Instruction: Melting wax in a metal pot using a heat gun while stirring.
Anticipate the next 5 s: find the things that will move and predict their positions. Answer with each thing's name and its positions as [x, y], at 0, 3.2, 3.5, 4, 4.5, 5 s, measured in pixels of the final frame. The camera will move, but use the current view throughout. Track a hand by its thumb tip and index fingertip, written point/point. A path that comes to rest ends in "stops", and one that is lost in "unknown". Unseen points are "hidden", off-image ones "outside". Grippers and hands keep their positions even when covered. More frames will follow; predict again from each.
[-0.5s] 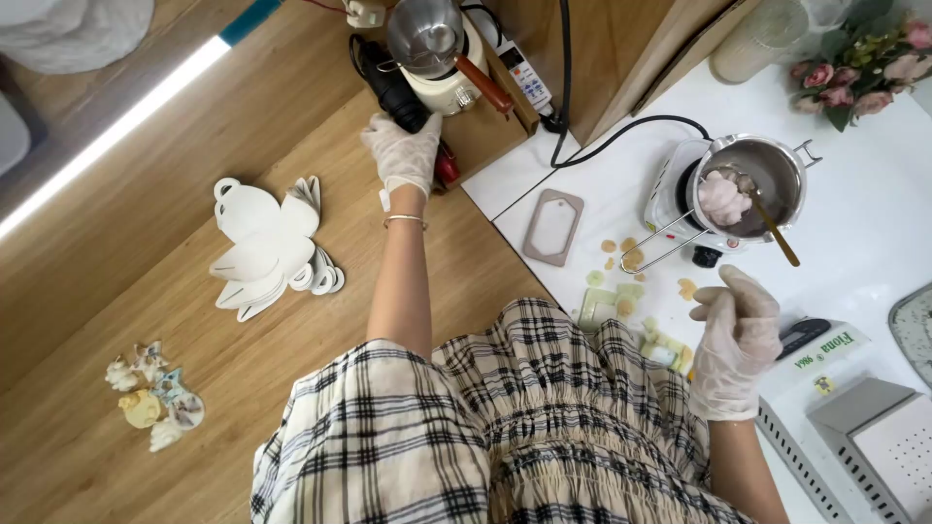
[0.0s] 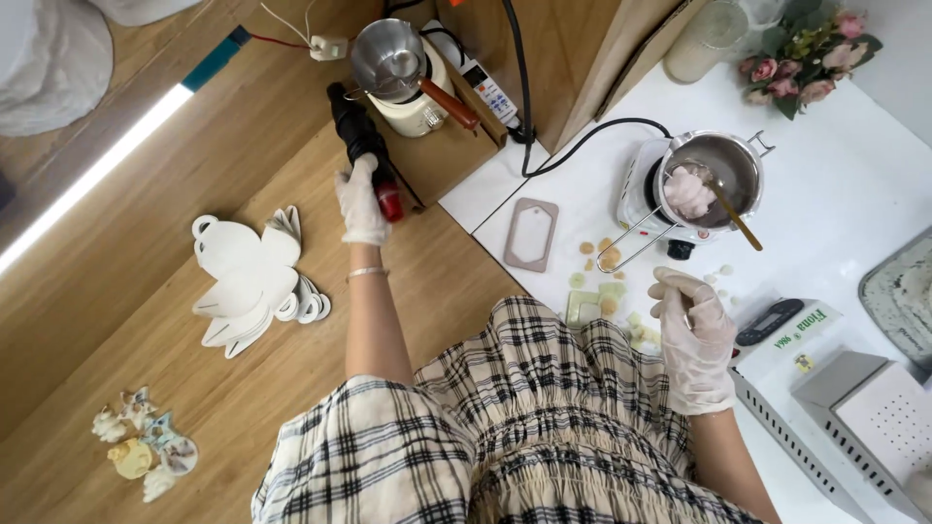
black heat gun with red nozzle: [364, 148] [449, 353] [513, 325] [514, 374] [364, 337] [337, 325]
left hand: [370, 157]/[359, 157] [441, 425]/[457, 377] [505, 415]/[502, 374] [479, 402]/[512, 343] [369, 373]/[359, 340] [365, 347]/[382, 308]
right hand: [670, 291]/[663, 280] [781, 165]/[833, 92] [573, 373]/[554, 249] [648, 225]/[660, 213] [795, 296]/[789, 206] [564, 252]/[539, 248]

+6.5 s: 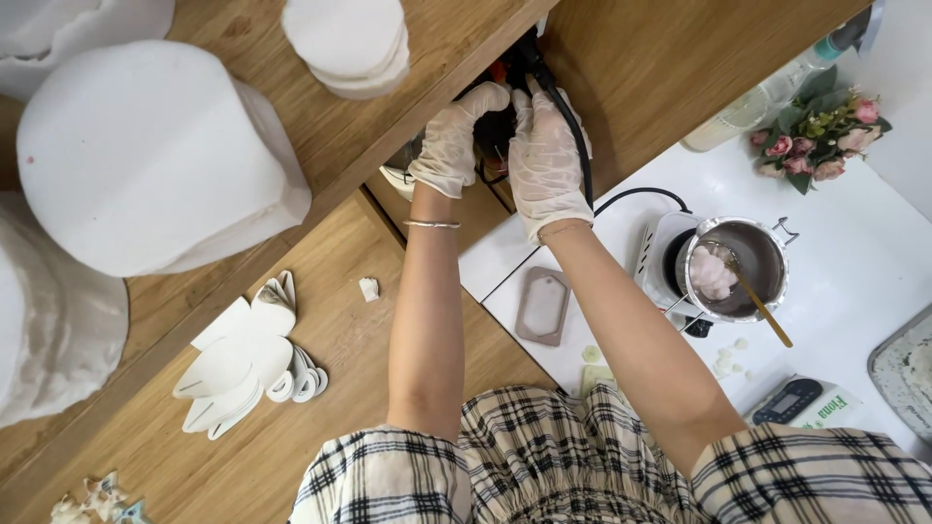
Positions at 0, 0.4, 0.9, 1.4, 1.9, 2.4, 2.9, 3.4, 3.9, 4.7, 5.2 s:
black heat gun with red nozzle: [492, 131] [491, 136] [458, 139] [382, 252] [397, 367] [548, 424] [802, 443] [834, 307] [820, 301] [804, 301] [805, 303]
gold stirring spoon: [760, 307] [760, 307] [760, 307] [760, 307] [760, 307] [760, 307] [760, 307] [842, 400] [886, 382] [880, 405] [866, 401]
left hand: [500, 94]/[495, 85] [506, 106]/[495, 97] [490, 135]/[464, 112] [452, 286]/[432, 224] [459, 420]/[448, 328] [529, 419]/[571, 410] [848, 452]/[815, 335] [899, 307]/[851, 250] [875, 302]/[845, 245] [850, 293]/[812, 238] [853, 296]/[808, 240]
right hand: [528, 112]/[527, 84] [530, 109]/[523, 96] [509, 138]/[521, 104] [458, 198]/[444, 162] [453, 111]/[462, 111] [555, 198]/[544, 160] outside/[925, 491] [804, 388]/[807, 377] [842, 356]/[829, 340] [835, 385]/[815, 365] [827, 381]/[806, 364]

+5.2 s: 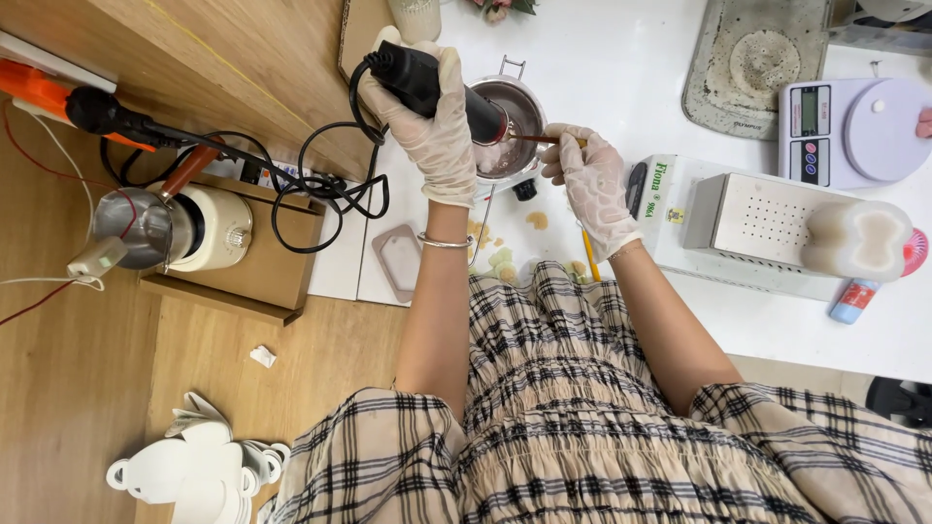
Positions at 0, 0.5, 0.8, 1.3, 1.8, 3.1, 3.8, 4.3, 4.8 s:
left hand: [456, 62]/[393, 41] [451, 60]/[391, 43] [442, 60]/[383, 45] [441, 62]/[384, 48] [441, 64]/[382, 49] [440, 65]/[380, 50] [437, 66]/[379, 51] [428, 66]/[367, 54] [434, 73]/[374, 57]

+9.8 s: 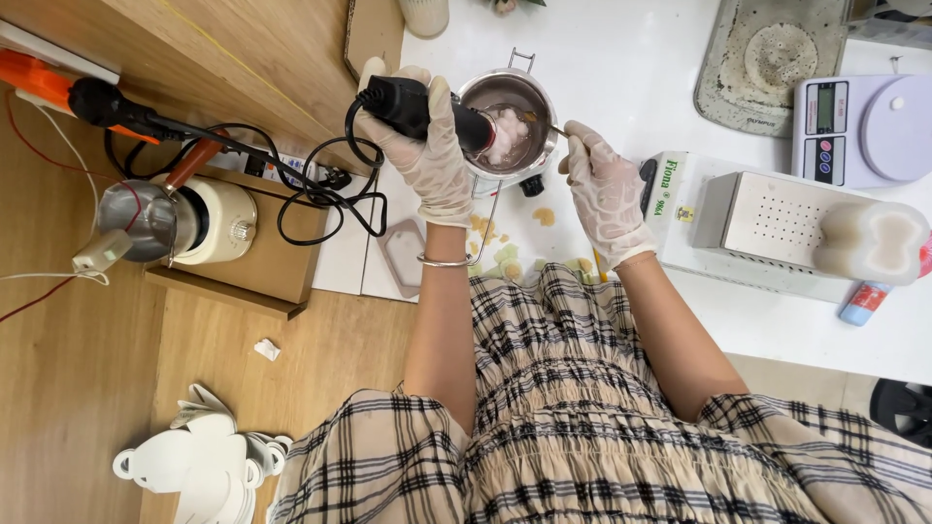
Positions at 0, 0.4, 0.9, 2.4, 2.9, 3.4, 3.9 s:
gold stirring spoon: [552, 128] [554, 132] [550, 138] [533, 146] [540, 142] [543, 143] [523, 149]
left hand: [446, 88]/[378, 66] [446, 86]/[380, 65] [447, 88]/[380, 65] [447, 90]/[380, 66] [451, 90]/[380, 67] [468, 91]/[401, 67] [447, 90]/[377, 73]
right hand: [570, 144]/[566, 128] [571, 143]/[565, 132] [566, 147]/[560, 133] [549, 161]/[540, 143] [552, 161]/[545, 139] [554, 162]/[548, 141] [537, 172]/[531, 147]

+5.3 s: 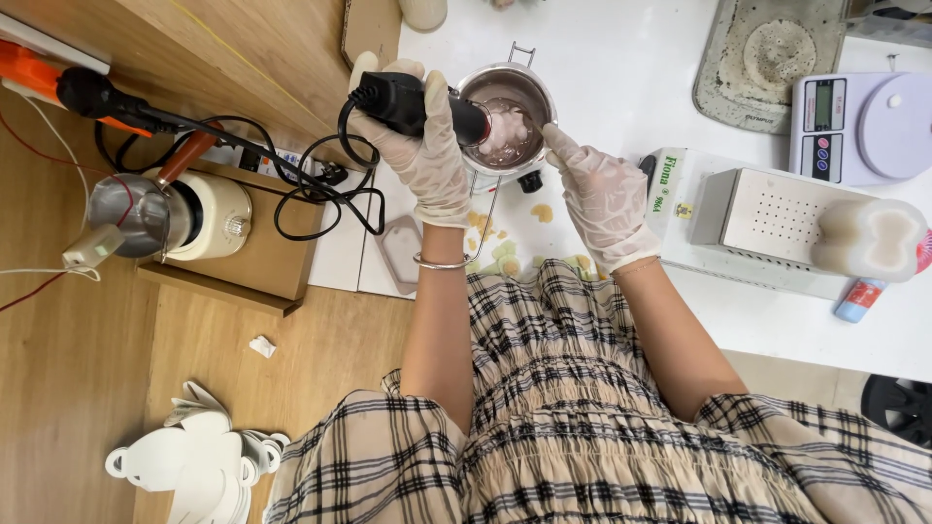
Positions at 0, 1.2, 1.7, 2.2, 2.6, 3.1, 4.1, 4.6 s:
black heat gun with red nozzle: [422, 109] [442, 105] [447, 106] [451, 105] [450, 105] [438, 102] [419, 106] [420, 106]
gold stirring spoon: [542, 131] [547, 131] [550, 132] [558, 141] [555, 143] [544, 135] [528, 143] [528, 142]
left hand: [441, 82]/[370, 62] [470, 81]/[398, 53] [474, 84]/[421, 70] [478, 83]/[424, 72] [478, 83]/[428, 70] [466, 81]/[399, 52] [439, 80]/[370, 57] [436, 80]/[369, 59]
right hand: [555, 160]/[546, 124] [561, 155]/[554, 127] [566, 159]/[559, 131] [575, 152]/[570, 132] [572, 156]/[566, 133] [562, 157]/[552, 129] [546, 166]/[536, 145] [547, 167]/[534, 145]

